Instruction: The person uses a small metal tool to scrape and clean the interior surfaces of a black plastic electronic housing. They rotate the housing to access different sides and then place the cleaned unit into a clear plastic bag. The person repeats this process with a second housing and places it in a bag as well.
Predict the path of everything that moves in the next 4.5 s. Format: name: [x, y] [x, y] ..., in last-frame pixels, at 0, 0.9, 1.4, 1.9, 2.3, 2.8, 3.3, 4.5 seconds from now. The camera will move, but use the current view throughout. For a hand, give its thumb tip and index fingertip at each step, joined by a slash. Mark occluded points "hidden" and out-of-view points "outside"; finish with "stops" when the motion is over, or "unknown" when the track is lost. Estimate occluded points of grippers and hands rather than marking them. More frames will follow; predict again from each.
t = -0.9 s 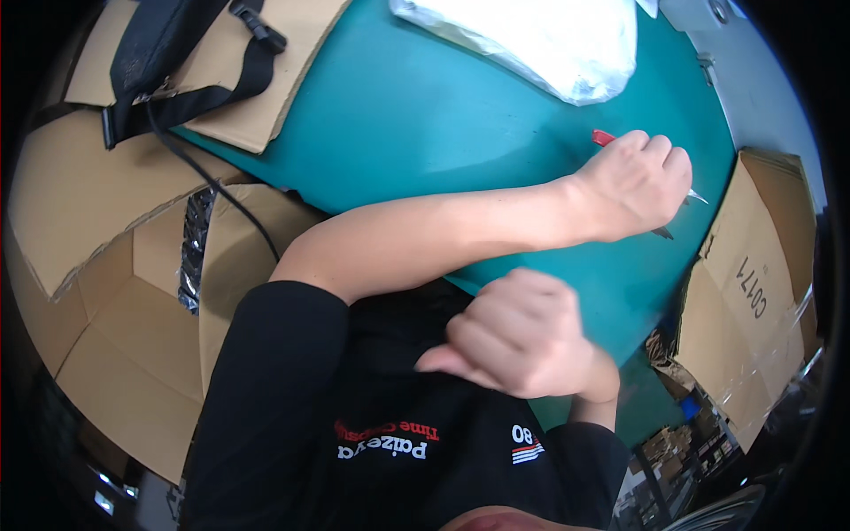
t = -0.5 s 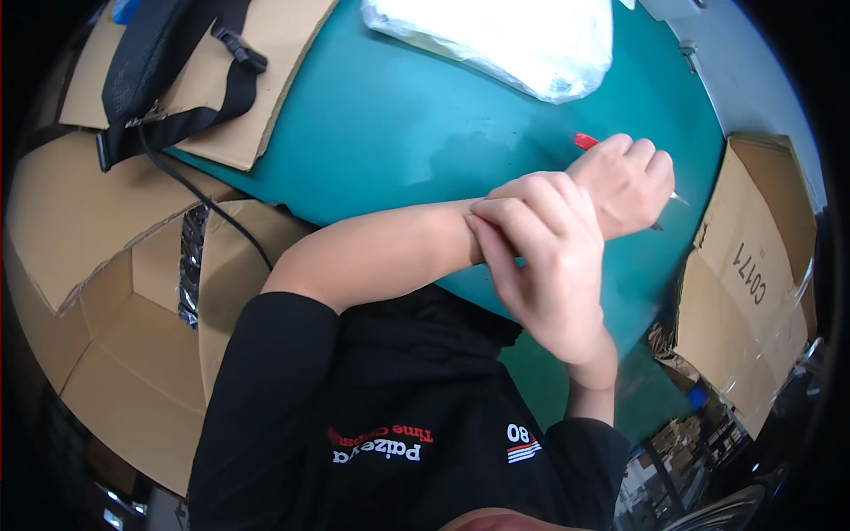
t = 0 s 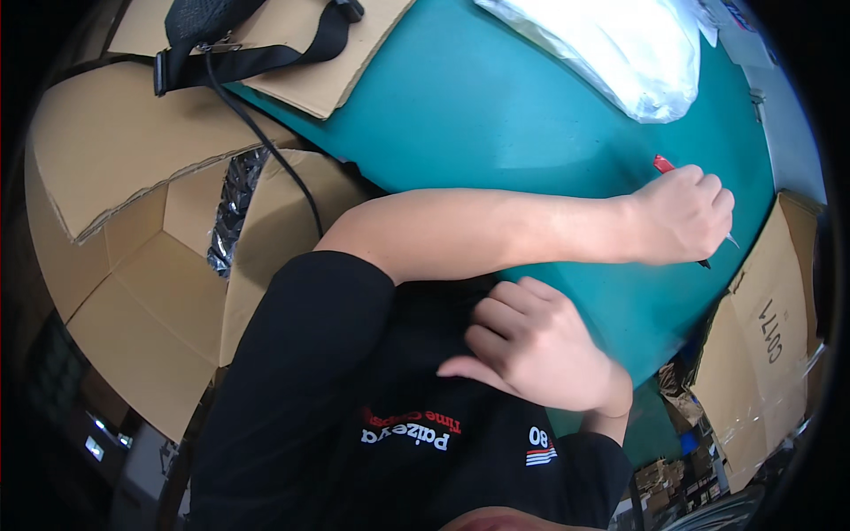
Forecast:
small metal tool with red handle: [697, 202] [702, 208] [703, 201] [702, 205] [702, 207] [701, 202] [699, 206] [694, 157]
left hand: [701, 225]/[694, 218] [705, 229]/[696, 222] [703, 221]/[711, 202] [699, 223]/[697, 213] [699, 221]/[694, 212] [700, 221]/[697, 213] [695, 225]/[692, 217] [685, 167]/[708, 149]
right hand: [479, 362]/[491, 341] [412, 294]/[422, 291] [429, 279]/[429, 267] [398, 269]/[389, 246] [385, 265]/[377, 250] [458, 343]/[470, 334] [406, 282]/[412, 262] [655, 315]/[665, 318]

